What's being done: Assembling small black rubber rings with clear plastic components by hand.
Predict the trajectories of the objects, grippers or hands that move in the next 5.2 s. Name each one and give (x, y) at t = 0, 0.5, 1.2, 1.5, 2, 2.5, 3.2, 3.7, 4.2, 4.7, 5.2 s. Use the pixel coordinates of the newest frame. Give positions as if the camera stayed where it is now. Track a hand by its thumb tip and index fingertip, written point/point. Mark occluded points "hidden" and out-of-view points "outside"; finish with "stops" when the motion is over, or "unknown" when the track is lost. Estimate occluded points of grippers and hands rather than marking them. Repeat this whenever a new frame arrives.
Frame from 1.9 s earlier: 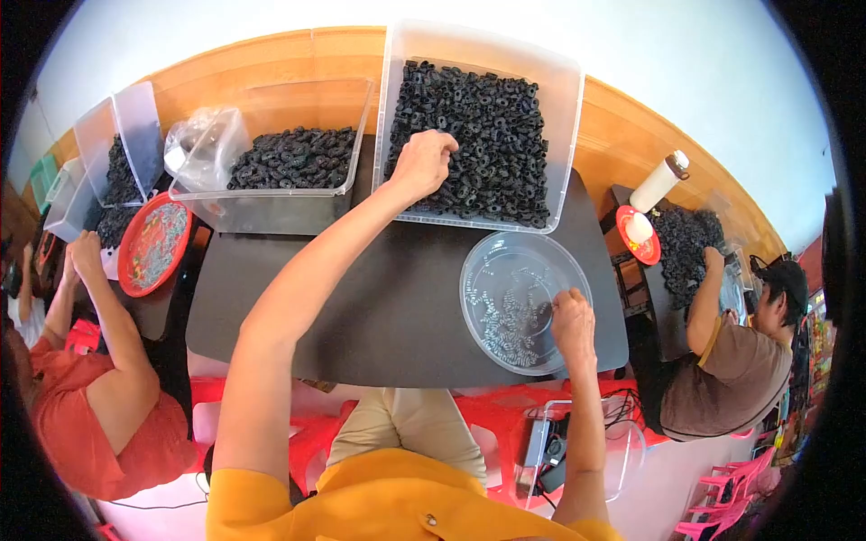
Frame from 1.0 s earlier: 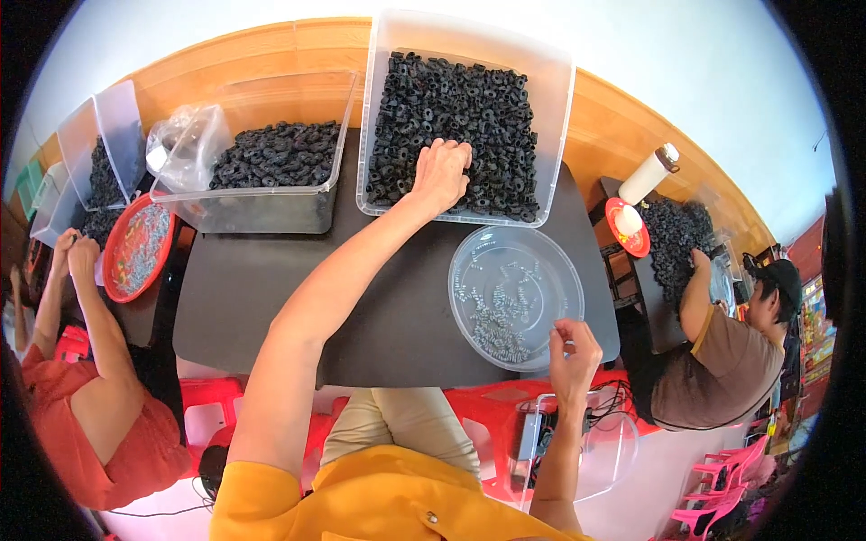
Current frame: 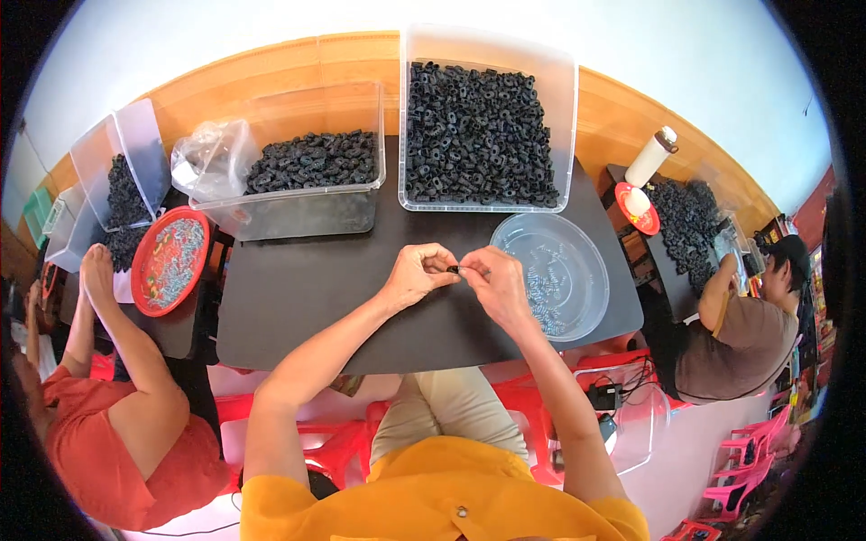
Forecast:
right hand: (466, 268)/(468, 264) (463, 275)/(468, 269) (488, 153)/(490, 146) (486, 155)/(487, 147) (491, 152)/(487, 149) (495, 141)/(487, 141) (498, 154)/(489, 150) (493, 156)/(485, 151) (499, 156)/(486, 155) (491, 148)/(495, 144) (488, 262)/(483, 255)

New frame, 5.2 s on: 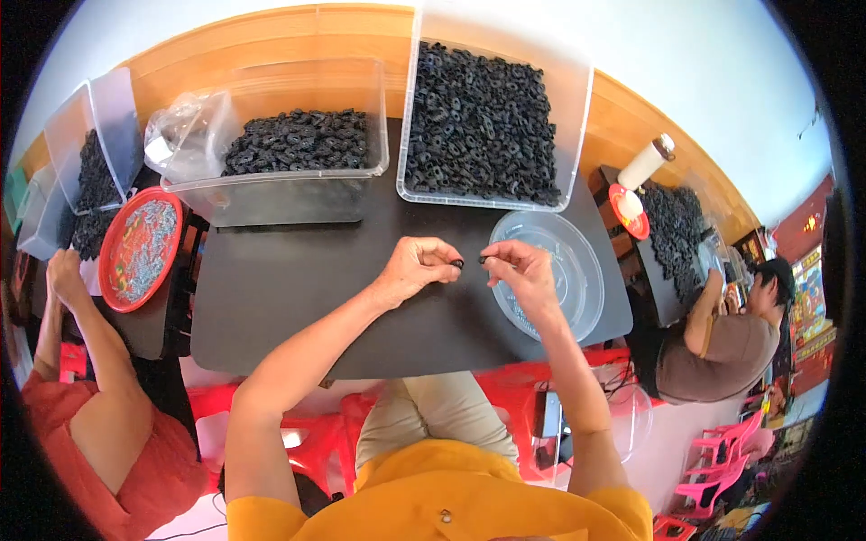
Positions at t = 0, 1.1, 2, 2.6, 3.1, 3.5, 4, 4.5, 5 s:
small black ring piece: (483, 260) (467, 275) (461, 273) (466, 279) hidden hidden hidden hidden (462, 264)
left hand: (457, 271)/(458, 262) (460, 281)/(461, 273) (455, 278)/(458, 268) (460, 286)/(463, 279) (453, 273)/(454, 270) (442, 264)/(442, 267) (448, 262)/(448, 262) (454, 255)/(452, 256) (454, 262)/(457, 259)
right hand: (489, 261)/(483, 254) (476, 273)/(476, 271) (470, 276)/(470, 269) (474, 276)/(475, 275) (464, 283)/(456, 266) (455, 276)/(445, 257) (452, 276)/(445, 257) (445, 271)/(464, 261) (456, 269)/(473, 260)

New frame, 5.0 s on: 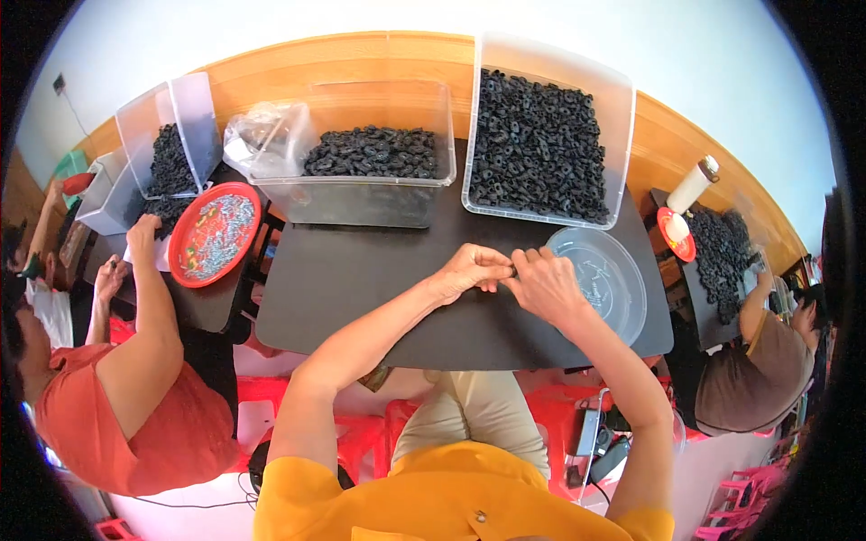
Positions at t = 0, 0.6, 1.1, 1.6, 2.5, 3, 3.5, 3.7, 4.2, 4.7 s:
left hand: (509, 269)/(512, 268) (506, 250)/(515, 267) (507, 253)/(514, 267) (503, 256)/(510, 267) (504, 258)/(511, 269) (504, 260)/(510, 271) (500, 261)/(508, 268) (502, 263)/(510, 270) stops
right hand: (511, 276)/(526, 268) (521, 282)/(539, 264) (544, 128)/(563, 111) (623, 293)/(626, 286) (626, 269)/(624, 261) (632, 298)/(624, 284) (615, 321)/(617, 309) (584, 338)/(591, 316) (624, 304)/(620, 294) (613, 308)/(616, 302)

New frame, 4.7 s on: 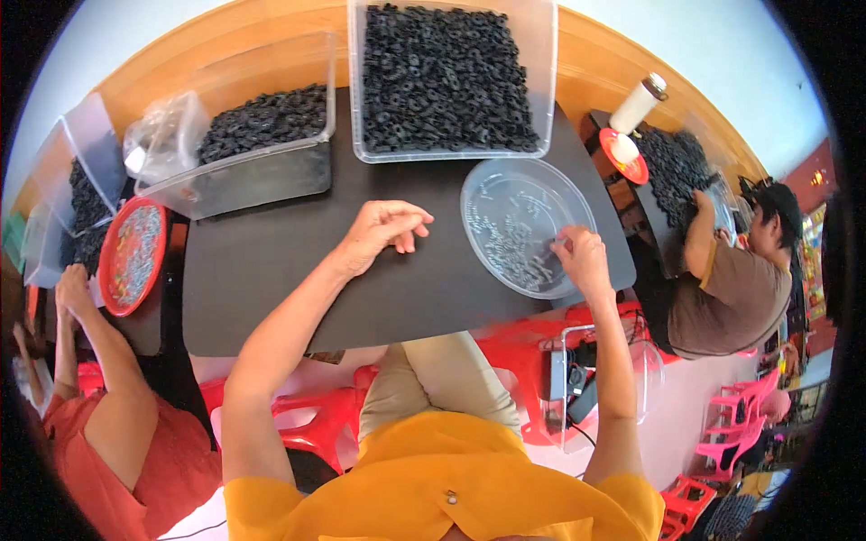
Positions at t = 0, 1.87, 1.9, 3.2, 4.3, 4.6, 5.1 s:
small black ring piece: hidden (409, 196) (410, 197) (422, 217) stops
small black ring piece: hidden hidden hidden hidden hidden (473, 114) (438, 213)
left hand: (420, 216)/(428, 222) (412, 201)/(407, 188) (414, 206)/(409, 194) (424, 224)/(419, 214) (426, 228)/(421, 218) stops
right hand: (559, 243)/(562, 236) (502, 240)/(498, 230) (488, 233)/(484, 223) (458, 104)/(454, 100) (484, 78)/(477, 65) (477, 112)/(469, 109) (445, 212)/(438, 208)

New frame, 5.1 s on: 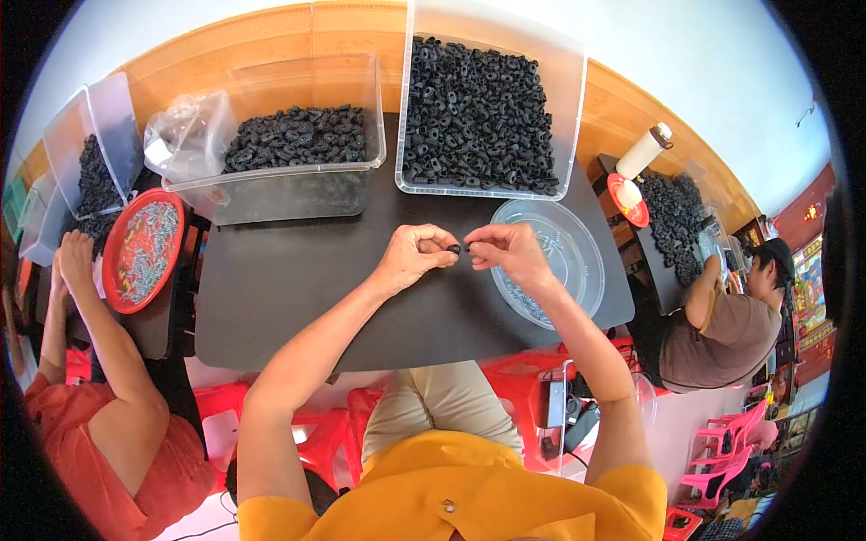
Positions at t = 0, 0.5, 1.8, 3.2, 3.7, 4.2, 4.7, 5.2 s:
small black ring piece: (467, 246) (463, 249) (446, 247) hidden (445, 241) hidden hidden hidden
left hand: (454, 258)/(454, 248) (455, 259)/(456, 248) (444, 253)/(441, 246) (437, 231)/(438, 230) (442, 235)/(446, 243) stops
right hand: (474, 246)/(467, 241) (470, 249)/(468, 246) (457, 244)/(453, 243) (437, 242)/(452, 232) (444, 242)/(461, 234) (440, 246)/(455, 241) (402, 173)/(432, 156) (529, 167)/(526, 169)

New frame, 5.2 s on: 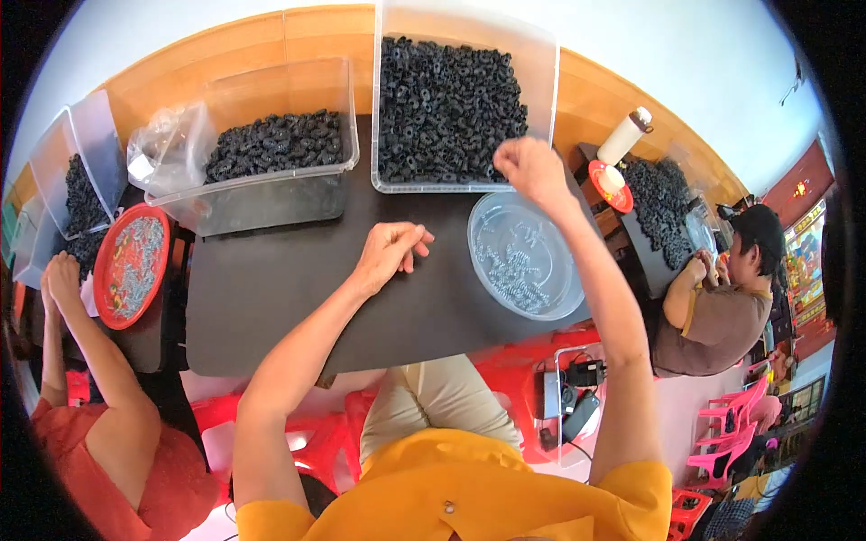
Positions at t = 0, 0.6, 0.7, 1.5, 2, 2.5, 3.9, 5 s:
small black ring piece: hidden (492, 162) (482, 169) (439, 255) (436, 248) (440, 251) stops
tiny silvery spring: hidden hidden hidden hidden (537, 239) (460, 254) hidden hidden
left hand: (422, 228)/(430, 244) (424, 231)/(430, 242) (424, 230)/(430, 243) (435, 255)/(440, 251) (432, 247)/(437, 245) (436, 252)/(440, 248) stops
right hand: (504, 159)/(502, 162) (495, 171)/(493, 157) (488, 180)/(480, 164) (465, 261)/(464, 247) (543, 239)/(544, 234) (471, 256)/(472, 251) (455, 131)/(457, 128) (459, 248)/(454, 246)

